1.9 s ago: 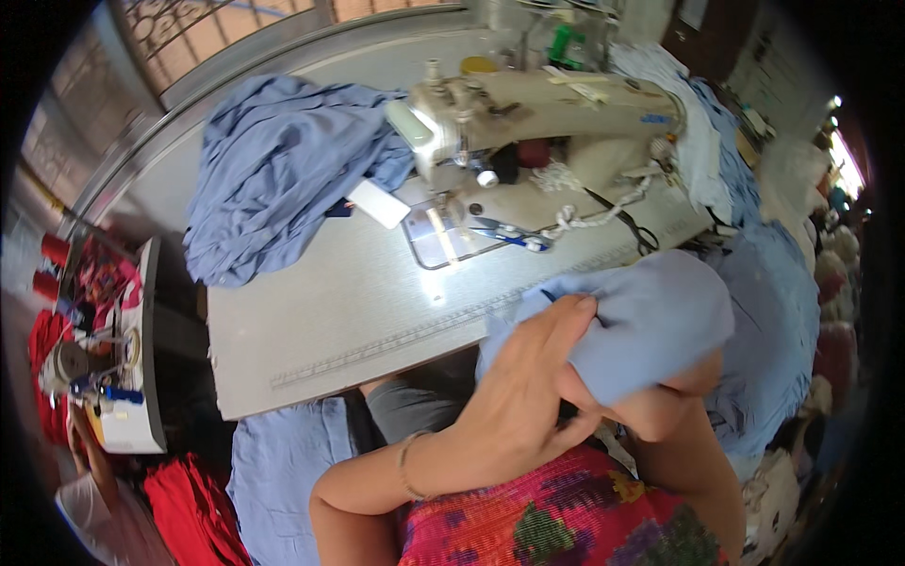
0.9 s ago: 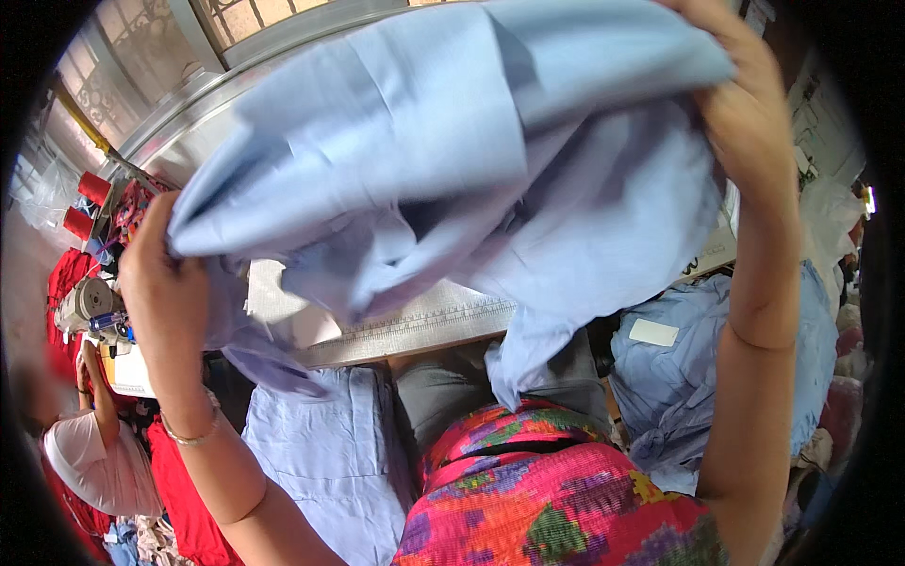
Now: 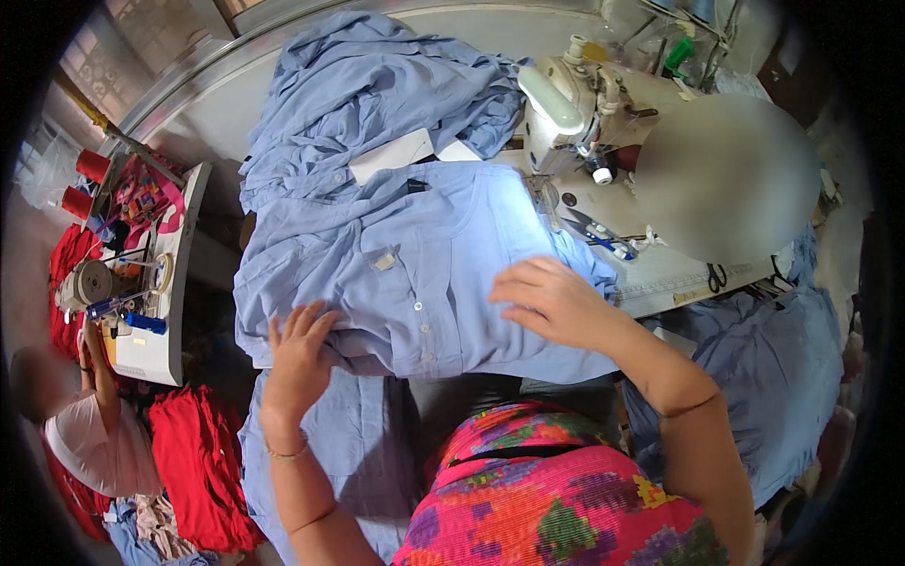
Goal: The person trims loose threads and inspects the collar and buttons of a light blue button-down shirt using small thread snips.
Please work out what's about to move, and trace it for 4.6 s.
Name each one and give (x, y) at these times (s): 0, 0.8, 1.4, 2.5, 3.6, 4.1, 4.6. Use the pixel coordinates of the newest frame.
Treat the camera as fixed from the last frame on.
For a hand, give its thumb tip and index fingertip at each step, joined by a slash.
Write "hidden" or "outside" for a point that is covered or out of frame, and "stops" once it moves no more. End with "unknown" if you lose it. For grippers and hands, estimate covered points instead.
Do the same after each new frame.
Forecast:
small cream sticker: (385, 262) (385, 262) (385, 262) (385, 262) (385, 262) (432, 269) (435, 273)
left hand: (321, 350)/(335, 314) (396, 298)/(384, 263) (418, 257)/(413, 251) (464, 363)/(452, 324) (466, 361)/(454, 326) stops
right hand: (509, 328)/(496, 306) (468, 273)/(466, 252) (452, 253)/(452, 250) (450, 260)/(447, 249) (453, 250)/(452, 248) (427, 262)/(432, 255) (425, 266)/(432, 255)

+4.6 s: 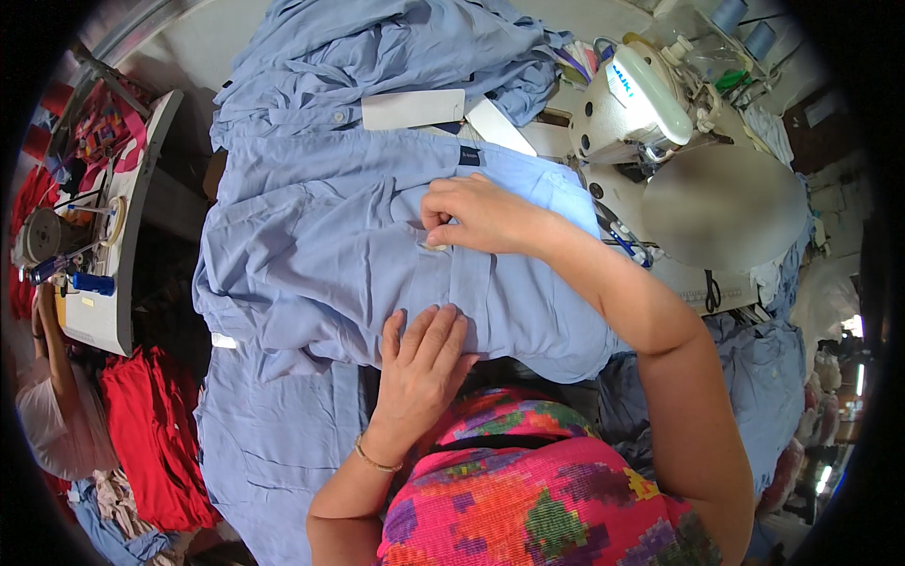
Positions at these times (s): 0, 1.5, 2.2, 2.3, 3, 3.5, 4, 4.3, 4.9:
light blue button-down shirt: (410, 262) (415, 257) (409, 258) (408, 259) (410, 264) (406, 265) (405, 266) (404, 268) (390, 276)
small cream sticker: (440, 248) (421, 253) (421, 253) (421, 253) (421, 253) (421, 253) (422, 258) (300, 312) (201, 330)
left hand: (467, 359)/(461, 319) (473, 362)/(458, 315) (479, 372)/(472, 330) (479, 370)/(471, 330) (439, 322)/(436, 301) (425, 277)/(416, 270) (425, 268)/(420, 267) (296, 322)/(300, 320) (195, 338)/(197, 329)
right hand: (430, 239)/(439, 226) (474, 244)/(471, 230) (463, 248)/(468, 239) (461, 244)/(467, 236) (458, 235)/(455, 227) (436, 255)/(437, 248) (436, 262)/(439, 259) (440, 250)/(439, 248) (450, 257)/(451, 242)

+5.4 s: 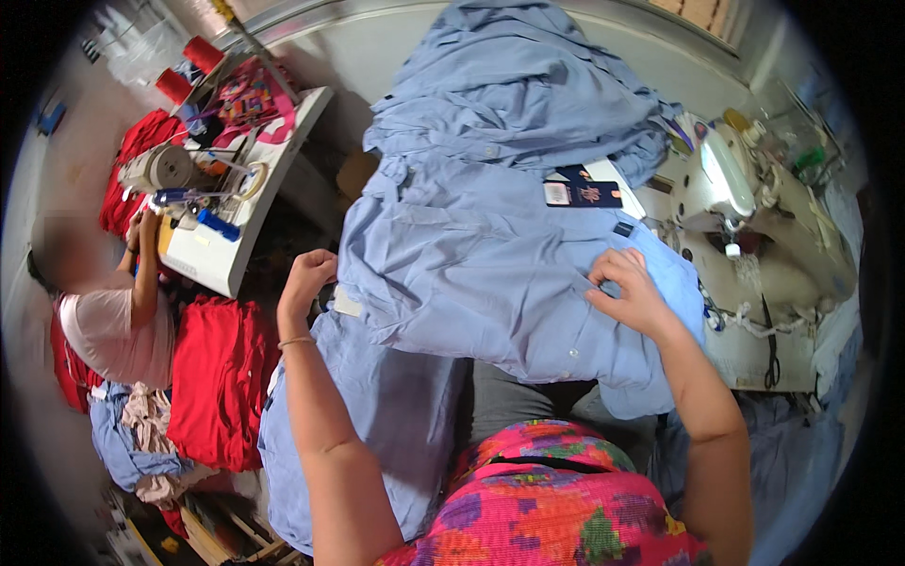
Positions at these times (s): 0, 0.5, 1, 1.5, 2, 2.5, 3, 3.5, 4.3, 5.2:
light blue button-down shirt: (516, 290) (547, 290) (548, 293) (542, 301) (536, 287) (536, 280) (536, 281) (535, 283) (534, 284) (530, 288)
left hand: (335, 260)/(339, 266) (406, 286)/(411, 269) (562, 334)/(567, 294) (539, 312)/(556, 281) (535, 275)/(551, 250) (526, 319)/(532, 298) (524, 336)/(532, 308) (543, 336)/(549, 307) (540, 353)/(541, 327) (512, 386)/(493, 365)
right hand: (590, 297)/(596, 287) (596, 270)/(586, 263) (593, 303)/(594, 295) (571, 304)/(573, 289) (564, 248)/(565, 233) stops

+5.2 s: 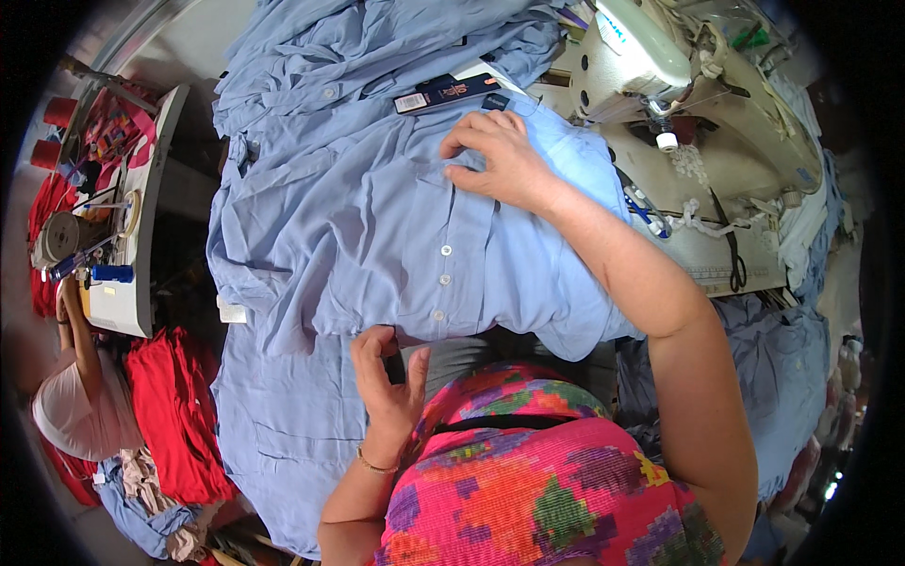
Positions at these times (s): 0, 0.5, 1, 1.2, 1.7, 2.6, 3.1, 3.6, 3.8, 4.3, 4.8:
left hand: (430, 349)/(399, 332) (451, 342)/(449, 334) (454, 359)/(456, 349) (456, 362)/(459, 353) (445, 362)/(446, 351) (442, 370)/(443, 362) (447, 372)/(445, 354) (448, 369)/(448, 362) (449, 369)/(450, 369) (450, 372)/(453, 371) (410, 348)/(398, 333)
right hand: (454, 174)/(452, 156) (454, 173)/(451, 157) (455, 176)/(450, 163) (453, 177)/(448, 165) (459, 166)/(448, 158) (472, 188)/(455, 167) (475, 202)/(470, 182) (470, 202)/(478, 199) (469, 191)/(476, 193) (462, 189)/(469, 191) (466, 182)/(464, 188)

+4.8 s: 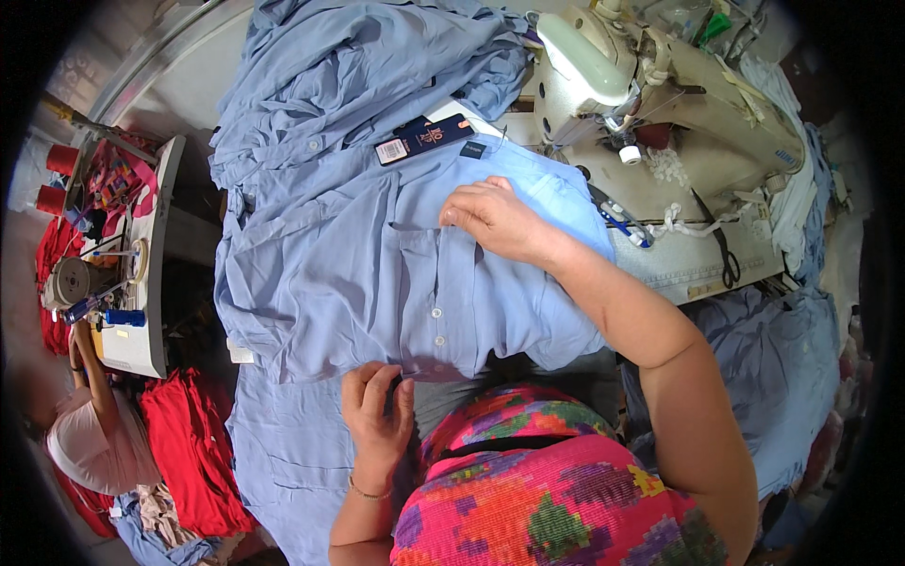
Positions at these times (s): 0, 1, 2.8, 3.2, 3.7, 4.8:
light blue button-down shirt: (416, 266) (416, 271) (424, 232) stops
blue-handled thread snips: (619, 218) (619, 218) (619, 218) (619, 218) (612, 214) (502, 253)
left hand: (408, 379)/(395, 365) (400, 274)/(408, 243) (469, 276)/(448, 243) (438, 252)/(443, 247) (438, 250)/(445, 243) (438, 254)/(443, 239)
right hand: (447, 218)/(447, 224) (452, 277)/(457, 251) (432, 338)/(439, 296) (513, 287)/(502, 266) (622, 221)/(608, 190) (500, 268)/(509, 248)

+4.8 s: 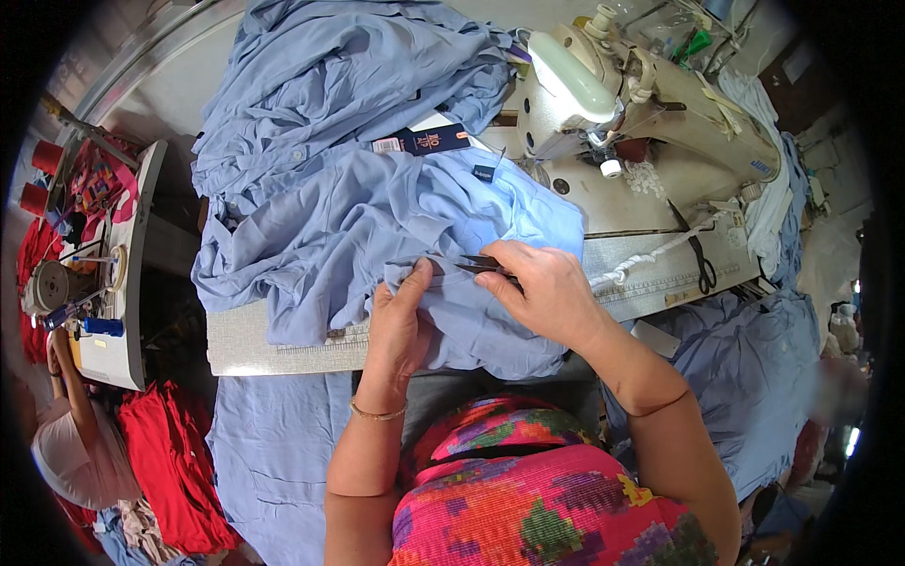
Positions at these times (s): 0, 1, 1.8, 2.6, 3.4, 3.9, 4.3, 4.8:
blue-handled thread snips: (485, 265) (480, 265) (475, 266) (468, 267) stops
left hand: (421, 265)/(426, 251) (447, 272)/(448, 268) (448, 270)/(449, 273) (449, 272)/(451, 272) (446, 270)/(450, 270) stops
right hand: (484, 279)/(492, 259) (483, 280)/(496, 266) (470, 278)/(489, 273) stops

